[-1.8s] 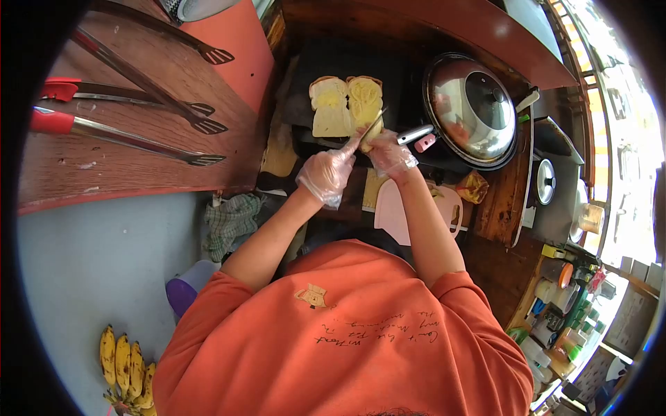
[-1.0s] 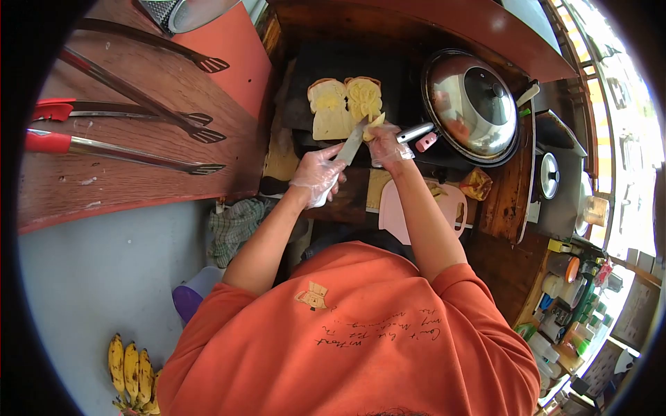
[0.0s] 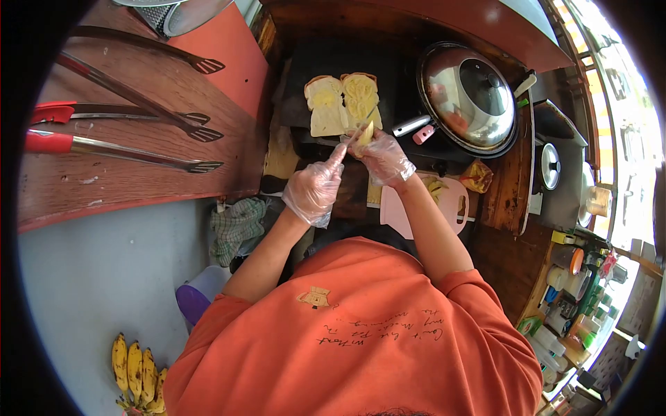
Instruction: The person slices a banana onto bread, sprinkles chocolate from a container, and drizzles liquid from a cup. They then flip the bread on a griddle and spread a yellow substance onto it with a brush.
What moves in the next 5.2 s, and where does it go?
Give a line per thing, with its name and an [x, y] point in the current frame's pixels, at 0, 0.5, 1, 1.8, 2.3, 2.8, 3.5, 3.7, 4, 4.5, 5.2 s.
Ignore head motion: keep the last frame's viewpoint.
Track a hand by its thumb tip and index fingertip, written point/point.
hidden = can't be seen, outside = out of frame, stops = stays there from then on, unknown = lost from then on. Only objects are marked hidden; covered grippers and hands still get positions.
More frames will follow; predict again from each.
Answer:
kitchen knife with white handle: [353, 136] [361, 141] [364, 138] [364, 141] [362, 137] [363, 137] [362, 125] [359, 132] [356, 142] [347, 140] [349, 128]
peeled banana piece: [364, 136] [364, 135] [369, 136] [371, 137] [370, 134] [371, 132] [381, 123] stops
left hand: [338, 167]/[344, 144] [340, 173]/[350, 149] [346, 176]/[355, 147] [348, 173]/[357, 145] [348, 170]/[356, 142] [344, 169]/[356, 142] [365, 132]/[362, 119] unknown
right hand: [354, 145]/[354, 124] [357, 147]/[354, 124] [359, 145]/[359, 125] [361, 149]/[362, 125] [364, 146]/[359, 119] [366, 143]/[360, 122] [376, 125]/[374, 118] [374, 125]/[372, 116] stops

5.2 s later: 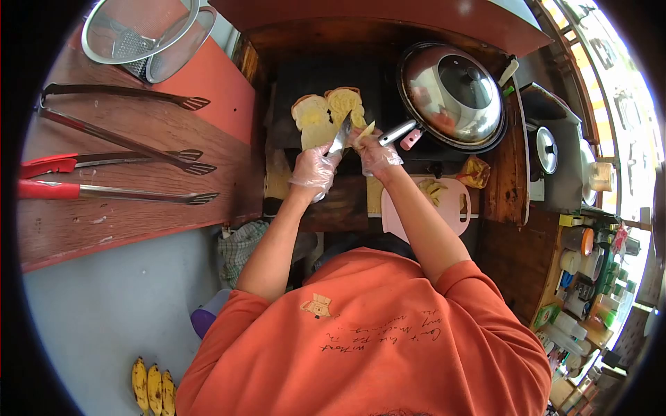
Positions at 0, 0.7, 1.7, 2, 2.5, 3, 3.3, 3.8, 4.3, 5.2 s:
kitchen knife with white handle: [337, 144] [340, 141] [340, 171] [343, 167] [348, 164] [347, 166] [347, 166] [337, 159] [338, 157] [329, 174]
peeled banana piece: [365, 132] [364, 134] [350, 162] [352, 162] [355, 159] [356, 157] [355, 155] [369, 148] [356, 149] [356, 147]
left hand: [339, 154]/[333, 140] [337, 154]/[331, 140] [330, 200]/[335, 177] [334, 203]/[338, 177] [338, 203]/[341, 175] [338, 202]/[340, 175] [336, 201]/[340, 176] [330, 184]/[331, 165] [338, 168]/[337, 155] [328, 186]/[324, 171]
right hand: [357, 137]/[357, 124] [356, 137]/[357, 126] [345, 169]/[339, 153] [347, 171]/[343, 153] [350, 170]/[347, 149] [350, 169]/[346, 150] [352, 164]/[346, 148] [364, 153]/[362, 140] [351, 153]/[348, 144] [350, 150]/[350, 140]

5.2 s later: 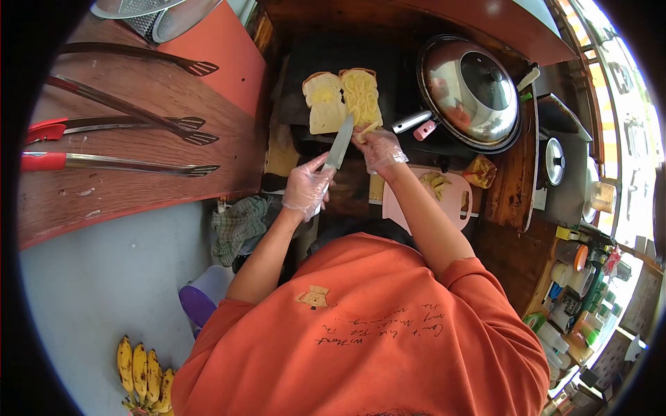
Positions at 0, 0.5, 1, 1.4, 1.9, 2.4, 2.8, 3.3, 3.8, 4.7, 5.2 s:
kitchen knife with white handle: [336, 156] [344, 149] [362, 150] [363, 151] [359, 149] [364, 145] [362, 147] [362, 147] [353, 156] [354, 138] [338, 152]
peeled banana piece: [366, 131] [373, 139] [369, 144] [370, 144] [366, 144] [370, 140] [369, 141] [370, 138] [383, 135] [374, 131] [374, 129]
left hand: [334, 168]/[331, 152] [331, 175]/[331, 150] [342, 182]/[353, 160] [342, 186]/[353, 162] [342, 181]/[351, 157] [347, 181]/[354, 157] [343, 185]/[353, 154] [343, 180]/[354, 156] [336, 177]/[352, 158] [349, 146]/[352, 134] [329, 165]/[332, 149]
right hand: [360, 133]/[361, 123] [365, 143]/[366, 128] [362, 148]/[360, 132] [359, 150]/[360, 134] [358, 154]/[356, 131] [366, 147]/[362, 127] [363, 145]/[361, 129] [362, 149]/[357, 131] [373, 146]/[370, 137] [372, 133]/[374, 133] [372, 130]/[372, 129]

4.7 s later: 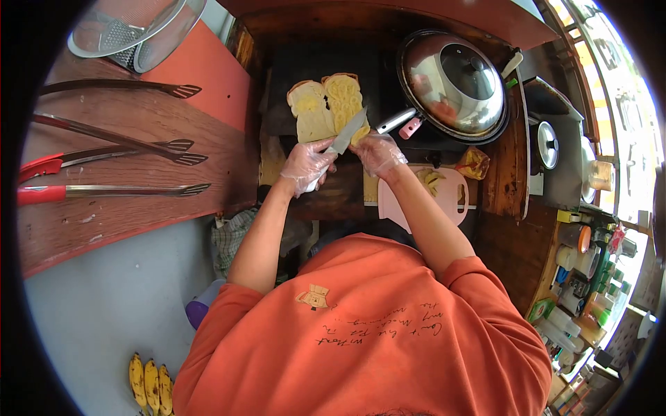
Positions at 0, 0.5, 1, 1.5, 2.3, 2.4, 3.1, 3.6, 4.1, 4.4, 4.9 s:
kitchen knife with white handle: [340, 144] [326, 159] [326, 145] [328, 140] [342, 164] [342, 164] [343, 165] [335, 157] [338, 155] stops
left hand: [336, 152]/[339, 139] [318, 172]/[320, 157] [318, 156]/[320, 141] [316, 156]/[319, 143] [326, 194]/[332, 171] [325, 193]/[332, 171] [328, 195]/[338, 172] [326, 187]/[331, 165] [329, 187]/[330, 163] [328, 190]/[332, 167] [325, 194]/[334, 170]
right hand: [359, 137]/[361, 136] [358, 133]/[359, 132] [356, 134]/[351, 128] [359, 150]/[357, 138] [347, 154]/[348, 149] [348, 155]/[349, 150] [348, 151]/[350, 135] [357, 145]/[348, 125] [363, 119]/[345, 121] [368, 114]/[349, 124] [372, 111]/[349, 129]

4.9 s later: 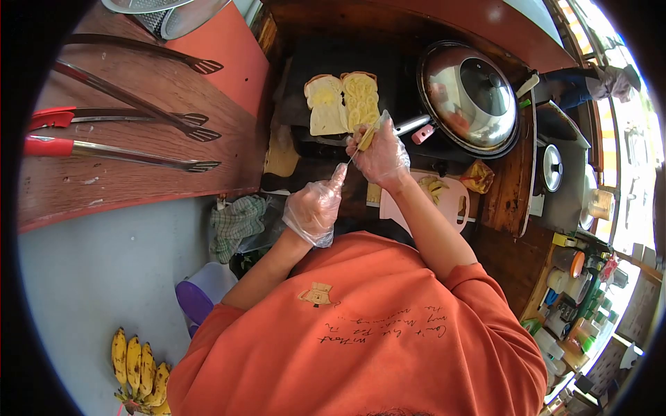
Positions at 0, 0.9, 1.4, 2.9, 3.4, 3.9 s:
kitchen knife with white handle: [354, 155] [354, 160] [355, 159] [347, 77] [341, 91] [337, 99]
peeled banana piece: [366, 138] [367, 142] [367, 142] [391, 99] [364, 80] hidden
left hand: [333, 188]/[345, 165] [338, 191]/[346, 167] [337, 191]/[345, 165] [336, 101]/[339, 82] [336, 99]/[337, 88] [329, 107]/[329, 97]
right hand: [388, 112]/[364, 127] [391, 114]/[362, 127] [392, 115]/[358, 126] [393, 74]/[392, 77] [369, 68]/[358, 73] [373, 68]/[357, 71]

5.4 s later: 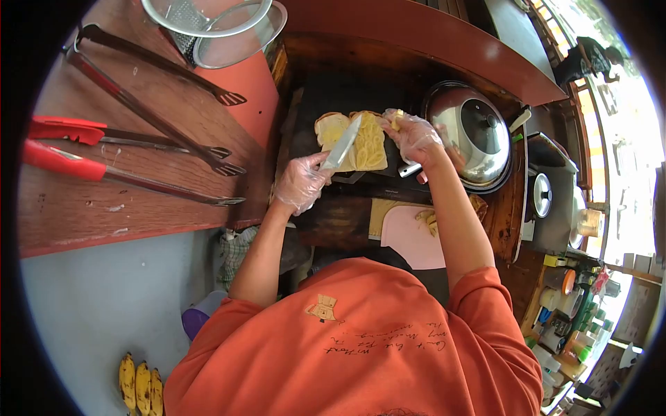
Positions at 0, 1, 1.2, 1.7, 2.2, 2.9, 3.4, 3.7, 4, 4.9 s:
kitchen knife with white handle: [337, 153] [312, 208] [329, 239] [340, 234] [340, 233] [341, 231] [339, 231] [337, 233] [338, 235] [339, 185]
peeled banana piece: [395, 121] [354, 214] [357, 222] [354, 222] [354, 222] [353, 222] [354, 222] [354, 222] [355, 222] [375, 179]
left hand: [331, 170]/[333, 154] [306, 228]/[306, 221] [308, 254]/[314, 241] [318, 248]/[334, 234] [318, 246]/[333, 234] [320, 243]/[334, 231] [318, 244]/[332, 232] [317, 245]/[332, 233] [317, 247]/[332, 236] [317, 204]/[335, 188]
right hand: [397, 114]/[393, 109] [355, 217]/[355, 210] [362, 221]/[359, 216] [360, 222]/[355, 216] [359, 221]/[353, 216] [358, 220]/[355, 216] [359, 219]/[357, 215] [361, 220]/[355, 216] [363, 223]/[358, 211] [378, 177]/[373, 172]

